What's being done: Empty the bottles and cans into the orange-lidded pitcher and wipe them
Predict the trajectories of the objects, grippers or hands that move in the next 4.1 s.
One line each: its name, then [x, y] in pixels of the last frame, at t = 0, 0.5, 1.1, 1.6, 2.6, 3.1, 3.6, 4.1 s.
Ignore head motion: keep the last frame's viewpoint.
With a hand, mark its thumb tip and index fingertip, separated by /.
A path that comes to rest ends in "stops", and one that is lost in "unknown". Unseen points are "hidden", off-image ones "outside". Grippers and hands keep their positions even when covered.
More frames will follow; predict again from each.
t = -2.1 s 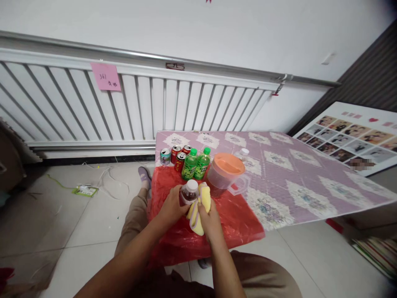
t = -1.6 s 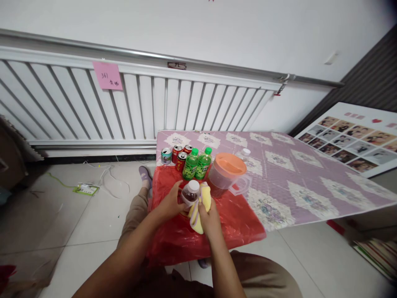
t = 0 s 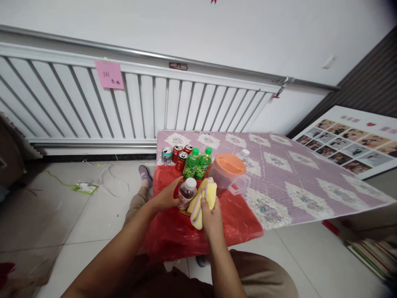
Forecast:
yellow cloth: [202, 203] [195, 209] [194, 206] [196, 201] [194, 202] [197, 196] [206, 195] [192, 180]
left hand: [184, 202]/[186, 179] [186, 202]/[181, 179] [186, 203]/[182, 186] [185, 202]/[186, 184] [186, 200]/[182, 182] [187, 201]/[185, 182] [185, 202]/[184, 184] [185, 202]/[182, 184]
right hand: [202, 198]/[205, 191] [195, 202]/[198, 196] [195, 201]/[199, 194] [197, 198]/[204, 190] [193, 200]/[201, 191] [198, 195]/[205, 186] [205, 193]/[212, 184] [191, 177]/[189, 169]

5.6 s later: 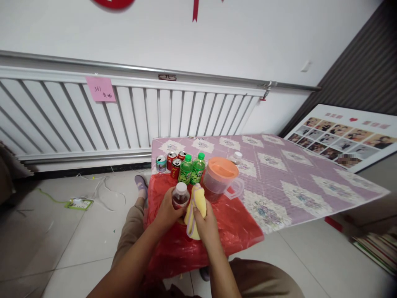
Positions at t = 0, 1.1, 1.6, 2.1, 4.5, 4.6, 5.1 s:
clear bottle with white cap: [180, 199] [183, 191] [187, 193] [215, 207] [247, 162] stops
yellow cloth: [195, 211] [197, 229] [221, 224] stops
left hand: [185, 207]/[178, 188] [183, 200]/[175, 178] [185, 202]/[175, 181] [201, 220]/[202, 193] [184, 189]/[177, 187] [185, 190]/[178, 187] [180, 198]/[177, 192]
right hand: [196, 207]/[199, 196] [196, 206]/[187, 208] [220, 220]/[221, 209] [207, 234]/[207, 204] [240, 176]/[248, 173] [243, 181]/[250, 180] [249, 198]/[248, 196]

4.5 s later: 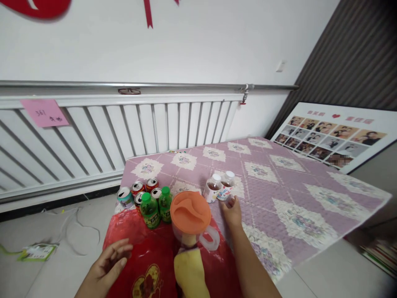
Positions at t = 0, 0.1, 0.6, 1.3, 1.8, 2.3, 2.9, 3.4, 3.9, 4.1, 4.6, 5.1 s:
green plastic bottle: [150, 211] [150, 211] [150, 211] [150, 211] [151, 204] [146, 227] [138, 267] [140, 269] [138, 270] [140, 269] stops
green bottle cap: [146, 197] [146, 197] [146, 197] [146, 197] [148, 194] [144, 215] [135, 254] [138, 257] [132, 261] [128, 265] stops
left hand: [129, 254]/[128, 242] [126, 259]/[127, 245] [106, 289]/[115, 263] [118, 246]/[120, 225] [152, 212]/[146, 193] unknown
right hand: [221, 200]/[232, 193] [225, 208]/[234, 203] [231, 237]/[232, 229] [218, 252]/[218, 245] [219, 252]/[218, 245] [218, 251]/[218, 245] [223, 266]/[226, 253] [130, 269]/[147, 241] [130, 269]/[130, 252] [127, 271]/[141, 239] [130, 272]/[141, 244] [131, 272]/[137, 252]

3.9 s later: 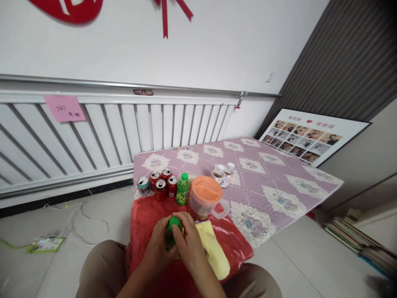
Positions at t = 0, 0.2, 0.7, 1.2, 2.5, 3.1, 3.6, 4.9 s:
green bottle cap: [174, 222] [174, 222] [174, 222] [174, 221] [173, 222] [174, 220] [217, 226] [199, 230]
right hand: [175, 226]/[172, 216] [172, 228]/[177, 209] [173, 230]/[177, 212] [174, 229]/[176, 217] [172, 229]/[176, 213] [174, 227]/[174, 216] [214, 229]/[213, 219] [200, 234]/[196, 223]

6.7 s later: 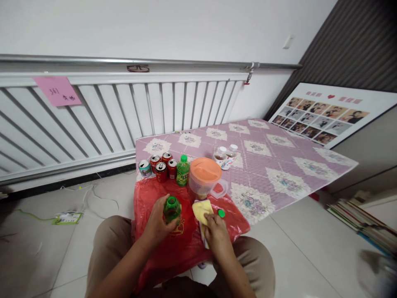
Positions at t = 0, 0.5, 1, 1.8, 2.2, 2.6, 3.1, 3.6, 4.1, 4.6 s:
yellow cloth: [203, 217] [209, 226] stops
green plastic bottle: [172, 211] [172, 210] [172, 210] [173, 209] [173, 206] [173, 202] stops
orange-lidded pitcher: [204, 178] [204, 178] [204, 178] [216, 171] [218, 190] [217, 198] [209, 194] [205, 193] stops
right hand: [206, 223]/[201, 215] [222, 204]/[224, 198] [222, 181]/[219, 189] [238, 169]/[241, 184] [241, 180]/[247, 194] [232, 185]/[241, 198] [219, 179]/[230, 187] [209, 176]/[226, 185] [206, 174]/[225, 182] [203, 173]/[220, 181]

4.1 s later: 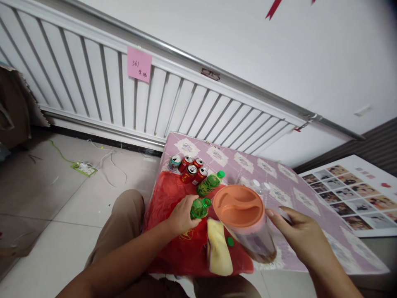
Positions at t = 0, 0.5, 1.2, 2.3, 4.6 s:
right hand: [264, 210]/[279, 227] [262, 207]/[274, 223] [259, 205]/[272, 221] [261, 205]/[279, 223] unknown

